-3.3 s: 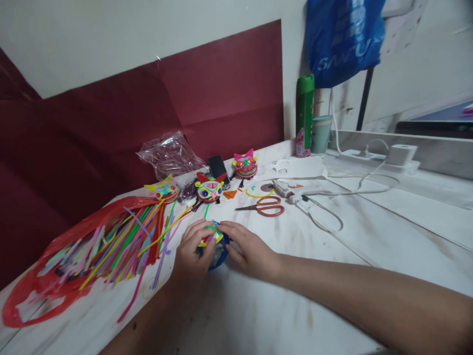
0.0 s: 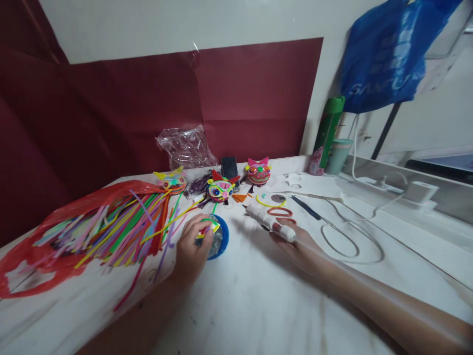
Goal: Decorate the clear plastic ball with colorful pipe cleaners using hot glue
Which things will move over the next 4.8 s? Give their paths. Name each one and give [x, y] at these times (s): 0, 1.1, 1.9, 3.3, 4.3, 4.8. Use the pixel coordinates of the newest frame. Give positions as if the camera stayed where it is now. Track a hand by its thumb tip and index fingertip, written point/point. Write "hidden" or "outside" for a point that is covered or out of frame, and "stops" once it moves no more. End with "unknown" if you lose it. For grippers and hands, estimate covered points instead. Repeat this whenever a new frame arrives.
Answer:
multicolored pipe cleaner eye piece: [208, 228] [223, 238] [230, 229] [227, 240] [224, 240] [225, 237]
left hand: [208, 231]/[211, 226] [226, 256]/[216, 221] [213, 251]/[209, 221] [199, 233]/[209, 225] [213, 254]/[207, 226] [214, 250]/[209, 221]
right hand: [273, 235]/[267, 234] [225, 242]/[220, 238] [228, 235]/[228, 227] [224, 249]/[225, 239] [226, 249]/[221, 237] [225, 245]/[221, 233]

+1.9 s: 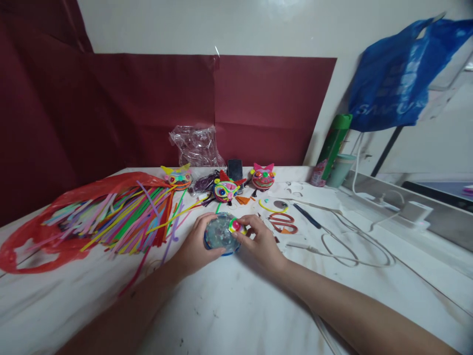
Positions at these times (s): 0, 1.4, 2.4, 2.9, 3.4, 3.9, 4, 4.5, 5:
multicolored pipe cleaner eye piece: [237, 227] [235, 236] [232, 236] [232, 233] [228, 233] [217, 221] [218, 221] [224, 225] [225, 225]
left hand: [218, 247]/[217, 217] [208, 227]/[217, 221] [219, 249]/[214, 222] [221, 245]/[216, 218] [226, 236]/[229, 226] [214, 225]/[215, 219] [216, 225]/[215, 220] [224, 240]/[224, 218] [223, 237]/[222, 215]
right hand: [235, 232]/[235, 225] [231, 244]/[233, 235] [232, 245]/[229, 233] [232, 241]/[230, 229] [231, 242]/[226, 229] [234, 239]/[224, 224] [232, 237]/[224, 219] [231, 232]/[224, 222] [232, 233]/[224, 224]

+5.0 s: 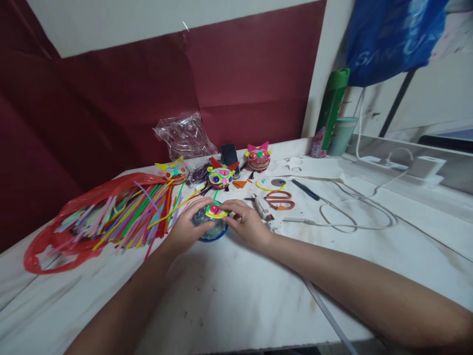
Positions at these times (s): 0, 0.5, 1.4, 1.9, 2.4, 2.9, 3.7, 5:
multicolored pipe cleaner eye piece: [216, 211] [215, 211] [216, 214] [214, 213] [207, 210] [206, 209] [216, 218] [200, 210]
left hand: [214, 222]/[212, 202] [216, 224]/[215, 205] [214, 219]/[217, 209] [215, 217]/[215, 211] [209, 214]/[208, 209] [208, 213]/[207, 209] [218, 222]/[217, 213] [201, 212]/[199, 208]

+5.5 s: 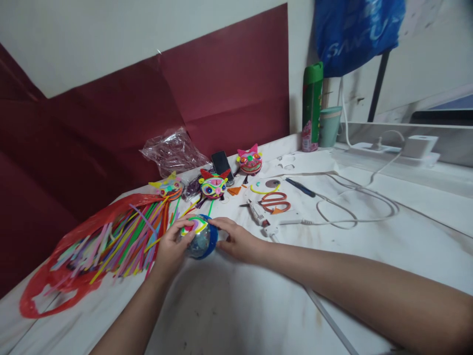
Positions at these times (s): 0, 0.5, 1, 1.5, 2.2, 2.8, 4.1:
multicolored pipe cleaner eye piece: [194, 227] [195, 228] [196, 229] [195, 230] [193, 231] [188, 230] [183, 228]
white hot glue gun: [259, 214] [259, 214] [259, 214] [259, 214] [259, 214] [259, 214] [232, 230]

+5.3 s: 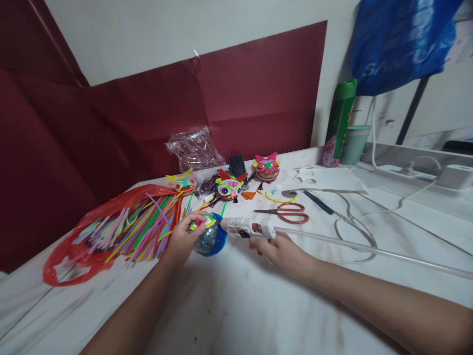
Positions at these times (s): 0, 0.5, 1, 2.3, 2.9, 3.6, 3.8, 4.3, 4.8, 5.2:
white hot glue gun: [248, 229] [249, 229] [248, 226] [249, 228] [250, 228] [261, 211] [263, 223] [260, 230] [261, 221] [261, 221]
right hand: [250, 239]/[245, 245] [251, 239]/[247, 249] [250, 238]/[247, 248] [251, 239]/[248, 248] [252, 240]/[248, 248] [268, 226]/[266, 228] [275, 231]/[271, 230] [266, 229]/[255, 227] [231, 233]/[218, 230] [233, 231]/[220, 231]

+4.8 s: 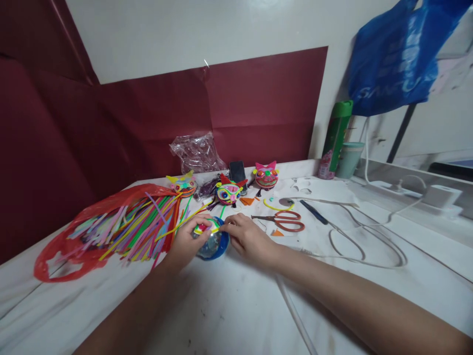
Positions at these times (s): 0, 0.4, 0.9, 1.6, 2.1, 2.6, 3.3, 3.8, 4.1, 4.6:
right hand: [230, 237]/[218, 233] [232, 235]/[220, 234] [233, 237]/[218, 235] [233, 239]/[217, 236] [233, 239]/[217, 235] [234, 240]/[217, 235] [234, 241]/[217, 235] [236, 236]/[220, 231] [236, 236]/[221, 227] [234, 225]/[239, 232]

